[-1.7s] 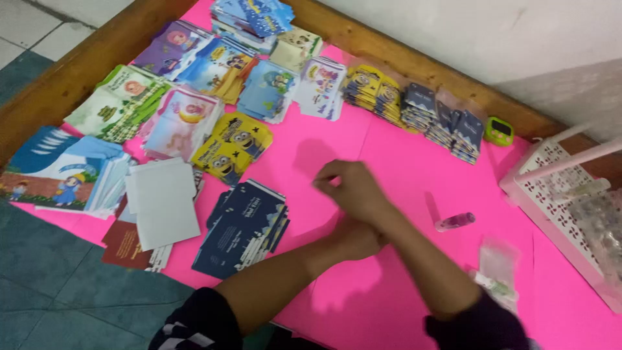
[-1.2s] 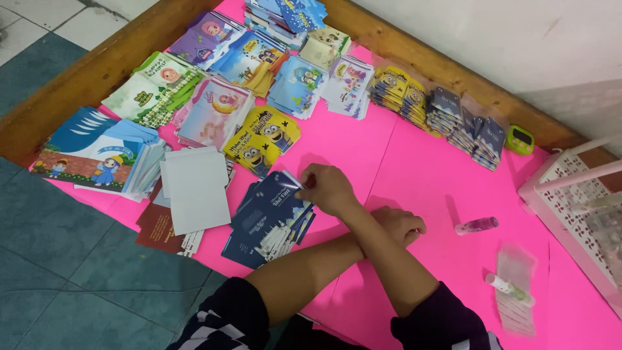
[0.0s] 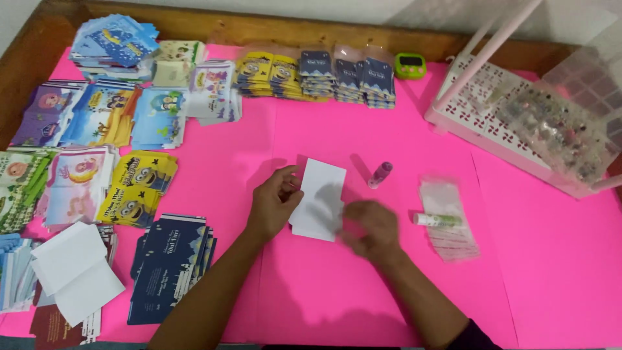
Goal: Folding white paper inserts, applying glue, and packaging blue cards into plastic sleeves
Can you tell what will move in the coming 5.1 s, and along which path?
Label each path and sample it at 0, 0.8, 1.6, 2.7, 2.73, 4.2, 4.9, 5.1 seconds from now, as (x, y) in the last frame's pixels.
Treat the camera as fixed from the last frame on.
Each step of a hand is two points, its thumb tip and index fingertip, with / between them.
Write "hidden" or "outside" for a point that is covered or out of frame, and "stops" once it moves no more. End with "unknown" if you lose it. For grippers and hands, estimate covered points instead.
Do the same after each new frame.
navy and white paper envelope: (318, 199) (332, 188) (330, 195) (328, 195) (328, 195) (326, 193) (330, 195) (332, 195)
purple glue stick: (380, 175) (378, 167) (370, 180) (352, 210) (352, 210) (334, 217) (362, 216) (368, 190)
left hand: (298, 194)/(297, 169) (324, 219)/(326, 188) (322, 218)/(321, 196) (309, 207)/(318, 198) (305, 206)/(318, 194) (289, 200)/(300, 164) (319, 221)/(325, 198) (328, 246)/(333, 209)
right hand: (340, 231)/(349, 217) (376, 180)/(387, 166) (368, 187)/(387, 163) (344, 218)/(353, 200) (344, 219)/(353, 201) (333, 226)/(329, 207) (367, 226)/(355, 211) (368, 205)/(365, 184)

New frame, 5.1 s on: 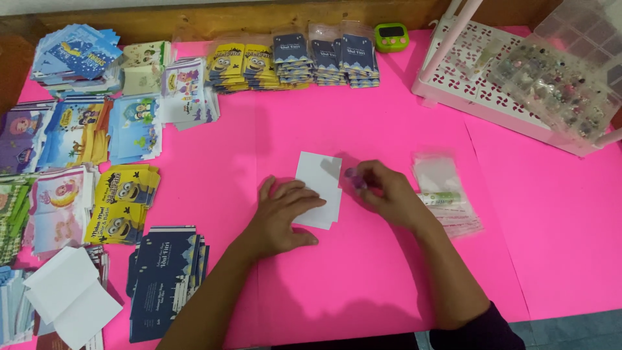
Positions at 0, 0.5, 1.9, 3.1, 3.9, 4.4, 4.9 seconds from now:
purple glue stick: (356, 180) (364, 173) stops
left hand: (320, 242)/(322, 203) (322, 226)/(320, 206) (310, 234)/(311, 214) (305, 221)/(298, 223) (305, 220)/(299, 215) (308, 224)/(304, 206) (307, 224)/(305, 208)
right hand: (358, 195)/(353, 174) (360, 190)/(362, 160) (322, 232)/(319, 215) (327, 224)/(325, 223) (329, 229)/(328, 229) (327, 227)/(325, 223) (322, 227)/(327, 223)

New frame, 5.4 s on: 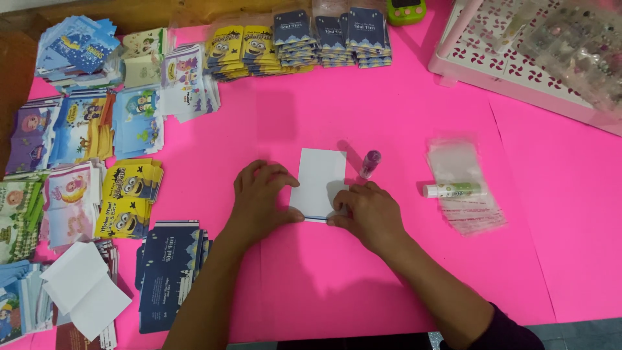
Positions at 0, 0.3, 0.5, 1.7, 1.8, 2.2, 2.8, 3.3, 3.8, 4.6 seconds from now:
navy and white paper envelope: (319, 185) (321, 179) (322, 179) (322, 198) (324, 201) (326, 202) (328, 201) (327, 198) (331, 194) (329, 193)
left hand: (299, 216)/(296, 185) (283, 190)/(285, 180) (286, 193)/(286, 183) (293, 207)/(281, 165) (292, 193)/(280, 167) (298, 197)/(297, 187) (308, 228)/(305, 220) (309, 224)/(307, 222) (298, 217)/(297, 217) (298, 210)/(297, 208)
right hand: (337, 220)/(340, 211) (331, 221)/(321, 202) (327, 228)/(308, 203) (319, 238)/(316, 216) (322, 237)/(320, 219) (322, 226)/(321, 215) (326, 226)/(329, 217) (320, 235)/(323, 217) (329, 217)/(330, 216) (337, 214)/(343, 216)

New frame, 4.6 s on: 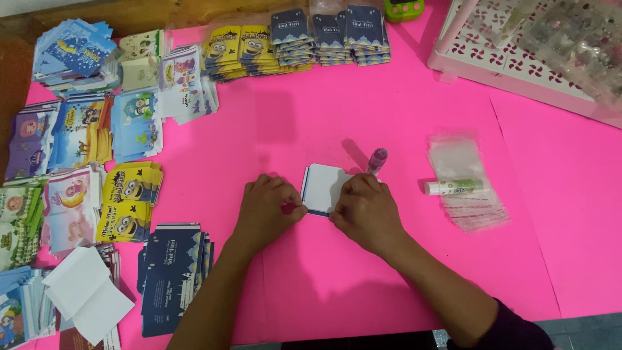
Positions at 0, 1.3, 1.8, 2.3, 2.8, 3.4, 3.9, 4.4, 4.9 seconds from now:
navy and white paper envelope: (329, 192) (325, 194) (320, 244) (320, 247) (332, 236) (341, 235) (351, 216) (322, 194) (331, 191)
left hand: (298, 210)/(297, 207) (292, 196)/(301, 181) (300, 200)/(313, 191) (290, 215)/(302, 214) (308, 246)/(315, 223) (309, 212)/(310, 204) (319, 254)/(327, 252) (287, 199)/(286, 200) (310, 210)/(315, 208)
right hand: (338, 213)/(344, 214) (339, 208)/(334, 180) (332, 211)/(330, 193) (332, 215)/(330, 209) (336, 206)/(333, 195) (340, 204)/(335, 203) (352, 195)/(351, 177) (363, 193)/(336, 171) (348, 187)/(340, 167)

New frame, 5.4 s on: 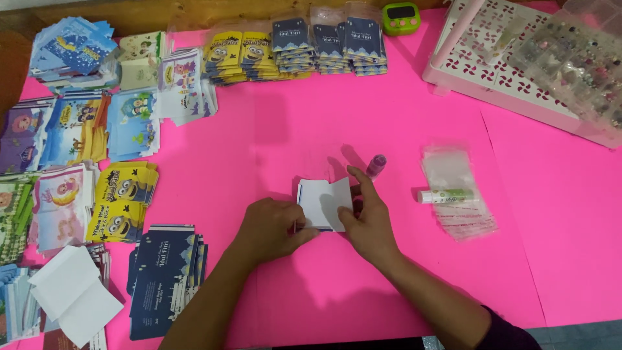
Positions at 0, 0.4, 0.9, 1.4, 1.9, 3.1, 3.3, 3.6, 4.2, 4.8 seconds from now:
navy and white paper envelope: (325, 204) (322, 204) (322, 203) (320, 203) (307, 207) (309, 226) (307, 226) (311, 227) stops
left hand: (309, 230)/(300, 227) (314, 221)/(309, 218) (318, 225)/(324, 234) (325, 232)/(329, 234) (272, 198)/(278, 196) (300, 212)/(304, 207) (288, 213)/(305, 206) (304, 218)/(304, 213) (308, 220)/(303, 201) (307, 232)/(313, 199)
right hand: (342, 213)/(348, 170) (342, 213)/(343, 174) (344, 210)/(342, 175) (336, 201)/(341, 175) (347, 213)/(337, 180) (335, 236)/(333, 233) (335, 232)/(337, 233) (338, 236)/(339, 230) (324, 240)/(323, 210) (320, 243)/(320, 205)

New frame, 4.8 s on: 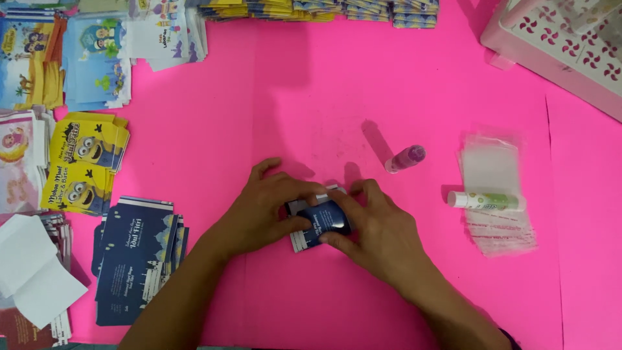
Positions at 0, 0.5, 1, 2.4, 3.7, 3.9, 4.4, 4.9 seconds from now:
navy and white paper envelope: (320, 220) (316, 227) (316, 224) (330, 221) (328, 200) (329, 195) stops
left hand: (312, 225)/(324, 188) (316, 229)/(317, 190) (306, 212)/(317, 188) (314, 206)/(314, 201) (301, 194)/(299, 202) (302, 192)/(299, 200) (315, 206)/(304, 203) (307, 209)/(301, 210)
right hand: (326, 238)/(331, 193) (322, 239)/(327, 202) (328, 235)/(331, 200) (342, 207)/(351, 188) (338, 189)/(339, 183) (334, 190)/(336, 176) (333, 194)/(335, 184) (348, 184)/(338, 185)

